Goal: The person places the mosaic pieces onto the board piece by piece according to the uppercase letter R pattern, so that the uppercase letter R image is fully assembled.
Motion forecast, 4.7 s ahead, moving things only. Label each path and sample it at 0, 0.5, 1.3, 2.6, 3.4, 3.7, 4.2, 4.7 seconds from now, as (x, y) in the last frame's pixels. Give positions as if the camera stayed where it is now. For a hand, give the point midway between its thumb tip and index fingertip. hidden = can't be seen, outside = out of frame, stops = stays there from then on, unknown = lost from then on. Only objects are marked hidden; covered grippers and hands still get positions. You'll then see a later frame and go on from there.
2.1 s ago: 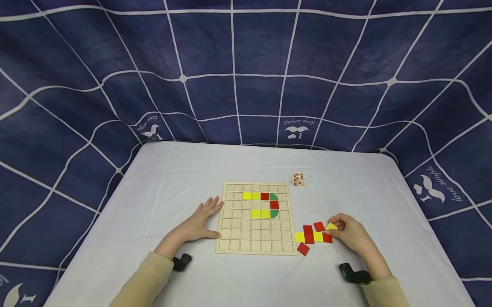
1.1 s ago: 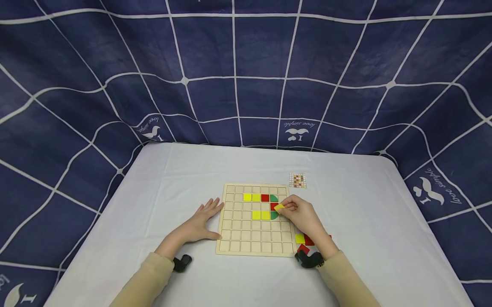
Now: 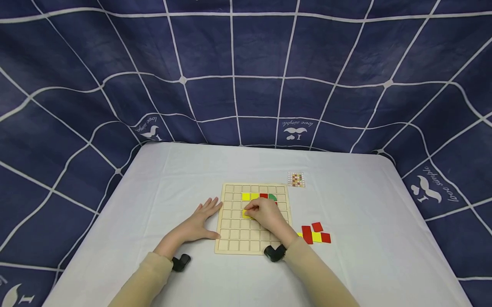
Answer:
red square tile: (317, 227) (317, 227) hidden (317, 226) (296, 210) (275, 205) (252, 202) (247, 205)
right hand: (241, 215) (241, 215) (286, 202) (316, 230) (294, 213) (272, 207) (250, 204) (245, 205)

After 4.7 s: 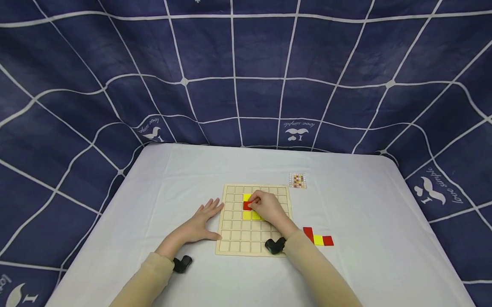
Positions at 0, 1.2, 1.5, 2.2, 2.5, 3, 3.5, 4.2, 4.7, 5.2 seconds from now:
red square tile: (308, 231) (308, 231) (308, 231) (308, 231) (309, 232) (290, 217) (254, 222) (246, 225) stops
right hand: (246, 206) (280, 209) (299, 223) (304, 237) (305, 236) (286, 222) (252, 223) (242, 226) (246, 224) (286, 220)

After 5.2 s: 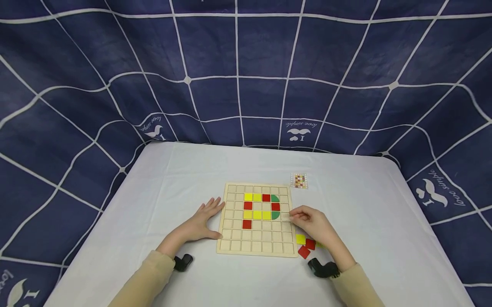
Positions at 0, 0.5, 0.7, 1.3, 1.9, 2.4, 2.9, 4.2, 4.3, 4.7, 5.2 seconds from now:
yellow square tile: (319, 244) (319, 239) (320, 239) (321, 239) (301, 230) (264, 231) (249, 234) stops
right hand: (288, 220) (310, 239) (312, 243) (315, 246) (298, 235) (262, 235) (247, 236) (249, 237) (255, 235) (291, 233) (299, 244)

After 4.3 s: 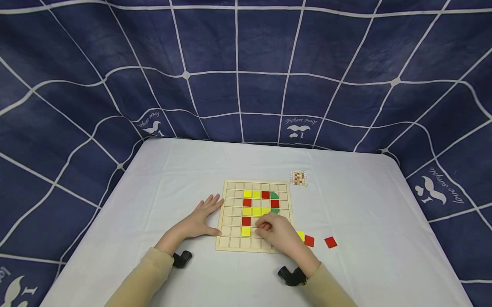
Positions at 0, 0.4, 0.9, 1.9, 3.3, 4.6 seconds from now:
yellow square tile: (301, 235) (301, 235) (300, 235) (278, 228) (245, 242) (245, 242)
right hand: (255, 232) (290, 231) (298, 242) (278, 231) (242, 245) (307, 244)

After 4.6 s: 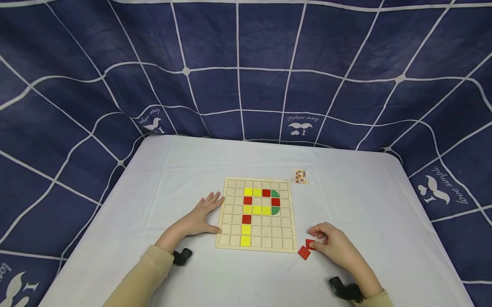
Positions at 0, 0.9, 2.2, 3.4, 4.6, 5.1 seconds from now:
red square tile: (310, 244) (312, 245) (258, 220) stops
red square tile: (304, 252) (304, 252) (304, 252) (304, 252) (304, 251) (291, 229)
right hand: (308, 243) (311, 252) (254, 223) (289, 232) (299, 258) (287, 237)

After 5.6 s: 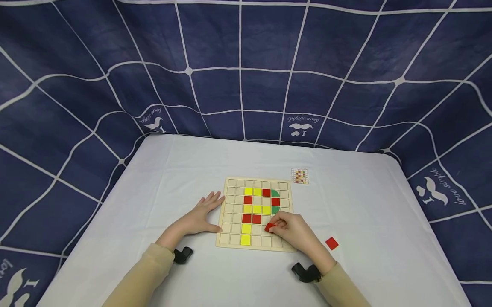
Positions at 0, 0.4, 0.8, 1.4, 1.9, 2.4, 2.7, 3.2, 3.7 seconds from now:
red square tile: (332, 243) (332, 243) (332, 243) (332, 243) (332, 243) (331, 240) (333, 240) (313, 229) (282, 234)
right hand: (267, 232) (265, 233) (263, 233) (270, 228) (318, 232) (327, 241) (328, 244) (307, 234) (280, 238)

